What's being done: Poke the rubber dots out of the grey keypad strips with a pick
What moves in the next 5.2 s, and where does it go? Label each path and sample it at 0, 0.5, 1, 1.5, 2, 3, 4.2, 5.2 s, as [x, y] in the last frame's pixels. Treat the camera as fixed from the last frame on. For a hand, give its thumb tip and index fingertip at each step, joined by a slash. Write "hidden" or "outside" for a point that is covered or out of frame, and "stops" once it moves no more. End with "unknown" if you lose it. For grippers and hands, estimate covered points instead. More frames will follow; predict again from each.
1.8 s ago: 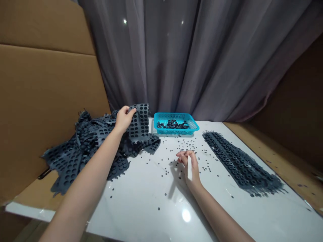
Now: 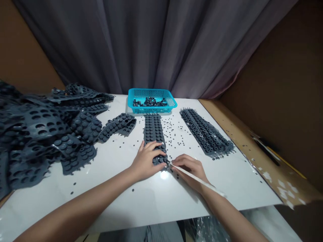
long white pick: [197, 179] [195, 185] [191, 180] [192, 190] [194, 189] [194, 174] [194, 164] [192, 169]
right hand: [174, 168]/[173, 167] [173, 170]/[171, 170] [174, 161]/[170, 159] [171, 171]/[170, 172] [172, 171]/[170, 171] [172, 162]/[172, 162] [176, 150]/[174, 150] [171, 159]/[171, 159]

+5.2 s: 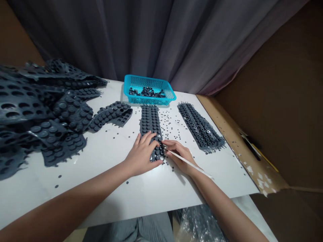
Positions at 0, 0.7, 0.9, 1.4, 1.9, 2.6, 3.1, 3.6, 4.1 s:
long white pick: [188, 163] [183, 164] [192, 158] [197, 160] [198, 155] [195, 152] [186, 160] [181, 164] [181, 141]
left hand: [162, 161]/[158, 149] [162, 161]/[158, 150] [162, 161]/[158, 150] [161, 159]/[159, 149] [159, 156]/[159, 149] [158, 157]/[160, 149] [167, 185]/[168, 169] [167, 195]/[168, 171] [167, 194]/[169, 170]
right hand: [168, 153]/[167, 153] [171, 145]/[165, 143] [177, 141]/[173, 138] [175, 145]/[175, 146] [174, 145]/[174, 145] [173, 145]/[173, 143] [166, 148]/[164, 147] [165, 146]/[161, 148] [167, 134]/[166, 133]

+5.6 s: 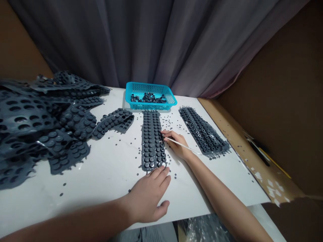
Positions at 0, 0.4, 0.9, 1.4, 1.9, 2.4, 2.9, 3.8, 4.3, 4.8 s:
long white pick: [182, 145] [182, 146] [182, 139] [187, 139] [192, 126] [187, 129] [185, 129] stops
left hand: [170, 203]/[171, 177] [170, 204]/[171, 178] [170, 204]/[171, 177] [170, 203]/[171, 178] [160, 131]/[161, 129] [159, 134]/[159, 133] stops
right hand: [165, 139]/[164, 138] [165, 139]/[164, 139] [169, 130]/[167, 130] [171, 132]/[170, 133] [176, 125]/[176, 128] [167, 131]/[167, 131] [165, 133]/[165, 134] stops

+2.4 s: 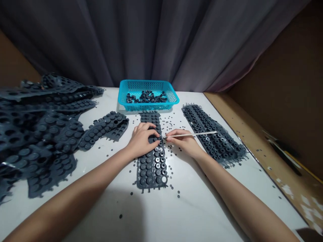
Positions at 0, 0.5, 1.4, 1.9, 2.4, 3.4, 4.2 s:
long white pick: [192, 134] [189, 135] [188, 135] [188, 135] [188, 135] [194, 135] [191, 141]

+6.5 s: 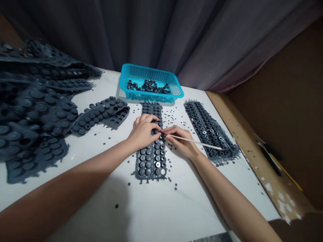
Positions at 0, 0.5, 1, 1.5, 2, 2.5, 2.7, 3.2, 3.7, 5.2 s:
long white pick: [193, 141] [193, 142] [189, 147] [209, 133] [187, 143] [184, 145] [181, 143] [190, 134] [183, 137] [187, 123]
left hand: [159, 133]/[160, 132] [159, 133]/[160, 132] [159, 133]/[160, 132] [159, 128]/[160, 127] [155, 222]/[168, 195] [152, 224]/[164, 194] [152, 223]/[162, 191] stops
right hand: [167, 137]/[166, 136] [167, 137]/[166, 137] [168, 133]/[163, 134] [180, 123]/[179, 124] [165, 134]/[165, 134] [165, 135]/[163, 135] [164, 132]/[162, 134] [169, 127]/[168, 127] [165, 128]/[163, 129] [168, 117]/[167, 117]

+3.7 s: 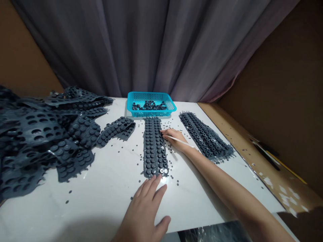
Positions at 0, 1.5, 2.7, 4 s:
long white pick: [179, 141] [180, 130] [178, 128] [178, 124]
right hand: [164, 136]/[163, 137] [165, 127]/[165, 127] [163, 127]/[163, 128] [163, 124]/[163, 124]

